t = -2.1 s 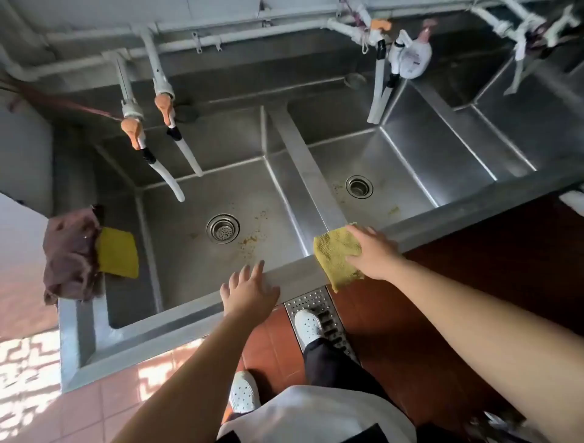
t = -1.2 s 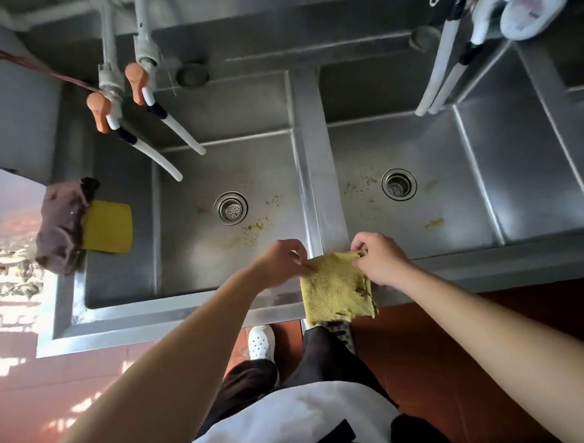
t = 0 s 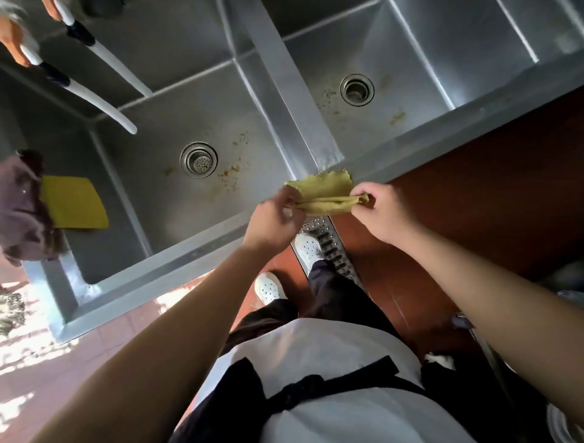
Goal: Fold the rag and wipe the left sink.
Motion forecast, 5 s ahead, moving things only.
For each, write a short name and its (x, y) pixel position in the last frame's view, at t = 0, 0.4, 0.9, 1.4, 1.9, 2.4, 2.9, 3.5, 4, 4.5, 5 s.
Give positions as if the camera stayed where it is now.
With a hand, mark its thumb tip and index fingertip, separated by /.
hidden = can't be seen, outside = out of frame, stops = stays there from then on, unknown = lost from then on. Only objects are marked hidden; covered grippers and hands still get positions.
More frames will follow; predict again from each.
frayed yellow rag: (324, 194) (317, 184) (312, 186) (272, 182) (226, 144) (210, 110) (210, 116) (227, 78) (260, 161) (267, 196) (177, 77)
left hand: (298, 209)/(300, 198) (289, 180)/(288, 168) (295, 202)/(296, 181) (263, 201)/(259, 159) (211, 149)/(222, 130) (210, 111)/(208, 102) (214, 125)/(215, 107) (188, 207)/(169, 186) (190, 205)/(187, 196) (184, 198)/(168, 183) (192, 195)/(163, 186)
right hand: (356, 207)/(350, 203) (339, 167)/(336, 164) (335, 190)/(323, 181) (286, 169)/(272, 174) (240, 128)/(230, 128) (218, 93)/(212, 76) (210, 115)/(209, 116) (234, 94)/(228, 85) (265, 176)/(259, 167) (258, 190)/(261, 191) (192, 80)/(190, 80)

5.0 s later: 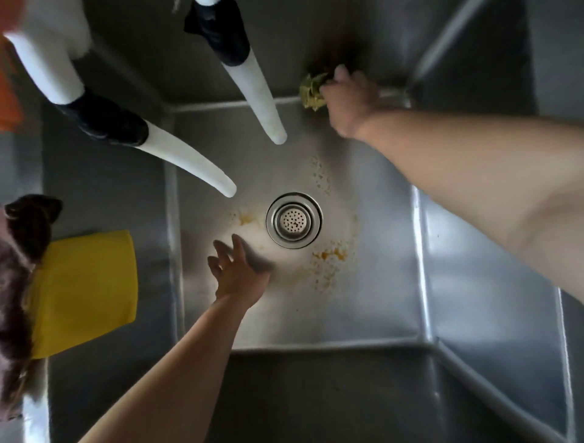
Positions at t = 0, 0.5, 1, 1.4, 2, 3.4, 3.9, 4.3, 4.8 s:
frayed yellow rag: (316, 92) (341, 196) (326, 316) (348, 336) (300, 110) (304, 333) (326, 289) (345, 229) (266, 113)
left hand: (265, 267)/(231, 236) (256, 271)/(238, 243) (250, 287)/(235, 246) (258, 284)/(234, 245) (260, 288)/(236, 243) (288, 336)/(289, 290) (313, 302)/(302, 234) (347, 248)/(347, 228) (257, 134)/(254, 119)
right hand: (337, 107)/(331, 102) (350, 222)/(327, 199) (340, 322)/(323, 317) (349, 324)/(339, 329) (308, 131)/(300, 121) (297, 313)/(287, 306) (331, 284)/(329, 292) (345, 232)/(339, 211) (333, 252)/(351, 196)

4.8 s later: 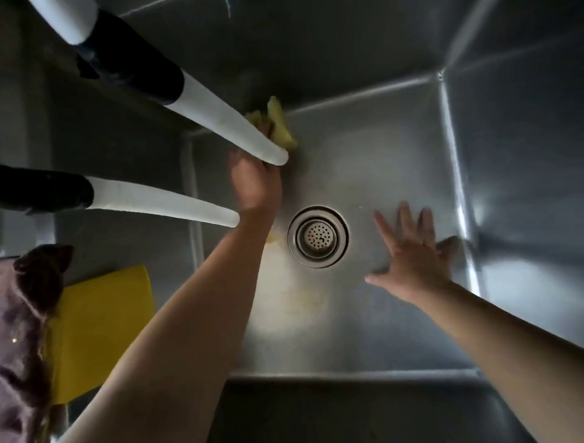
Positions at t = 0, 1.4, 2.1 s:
frayed yellow rag: (274, 127) (346, 390) (346, 251)
left hand: (266, 151)/(263, 135) (337, 390)/(337, 388) (355, 279)/(361, 253)
right hand: (362, 270)/(379, 206) (390, 292)/(373, 240) (435, 402)/(422, 367)

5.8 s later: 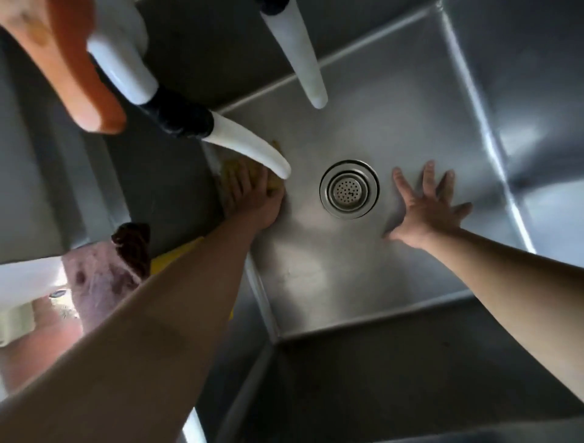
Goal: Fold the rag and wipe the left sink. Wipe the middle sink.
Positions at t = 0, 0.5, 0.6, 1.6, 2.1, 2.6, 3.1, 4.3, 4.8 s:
frayed yellow rag: (248, 174) (293, 290) (301, 311) (371, 334) (332, 170) (363, 242) (436, 319) hidden hidden
left hand: (280, 184)/(260, 163) (323, 323)/(303, 283) (334, 342)/(312, 309) (387, 338)/(384, 333) (333, 180)/(332, 162) (382, 258)/(384, 250) (435, 319)/(434, 314) unknown
right hand: (379, 238)/(395, 166) (391, 256)/(391, 206) (402, 265)/(390, 221) (536, 349)/(522, 320) (542, 341)/(542, 330) (531, 347)/(510, 297) (524, 342)/(506, 306) unknown

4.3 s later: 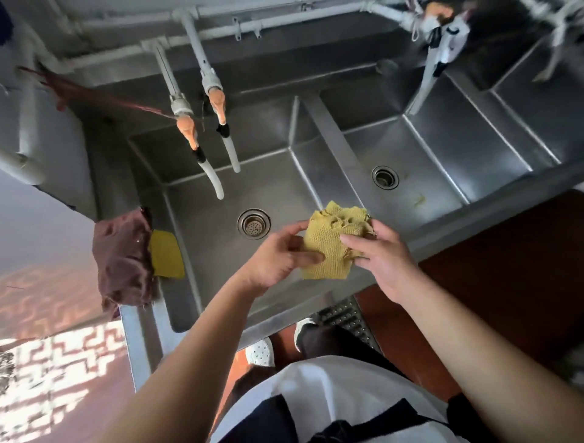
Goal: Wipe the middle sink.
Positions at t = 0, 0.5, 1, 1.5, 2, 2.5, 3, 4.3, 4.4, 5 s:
frayed yellow rag: (332, 242) (392, 252) (502, 216) (506, 173) (511, 162) (486, 160) (427, 168) (333, 160) (339, 174) (371, 245)
left hand: (319, 264)/(322, 232) (393, 239)/(417, 211) (481, 211)/(490, 198) (485, 171)/(494, 160) (504, 154)/(510, 140) (475, 149)/(477, 141) (418, 158)/(407, 151) (353, 139)/(332, 124) stops
right hand: (340, 239)/(342, 224) (403, 255)/(398, 229) (509, 217)/(506, 207) (521, 176)/(520, 173) (506, 164)/(501, 162) (484, 169)/(484, 163) (427, 170)/(428, 168) (334, 175)/(327, 171) (341, 186)/(333, 182) (380, 243)/(374, 248)

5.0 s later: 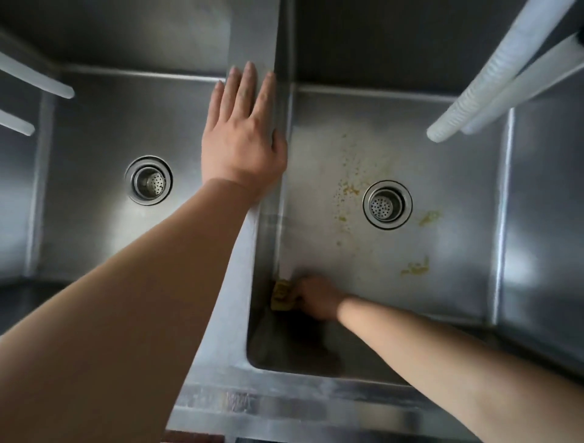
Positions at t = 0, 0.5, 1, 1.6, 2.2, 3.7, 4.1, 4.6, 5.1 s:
frayed yellow rag: (285, 295) (353, 150) (349, 130) (324, 283) (324, 181) (353, 295) (452, 205) (418, 107) (369, 193)
left hand: (275, 128)/(264, 72) (283, 155)/(262, 104) (276, 158)/(262, 104) (275, 164)/(263, 102) (273, 166)/(261, 102) (276, 178)/(266, 106) (290, 177)/(276, 111) (342, 240)/(321, 213) (342, 241)/(325, 216)
right hand: (296, 302)/(289, 299) (359, 147)/(354, 147) (353, 143)/(346, 138) (332, 294)/(328, 286) (337, 179)/(328, 174) (369, 292)/(356, 277) (461, 201)/(457, 185) (405, 132)/(397, 104) (375, 205)/(361, 201)

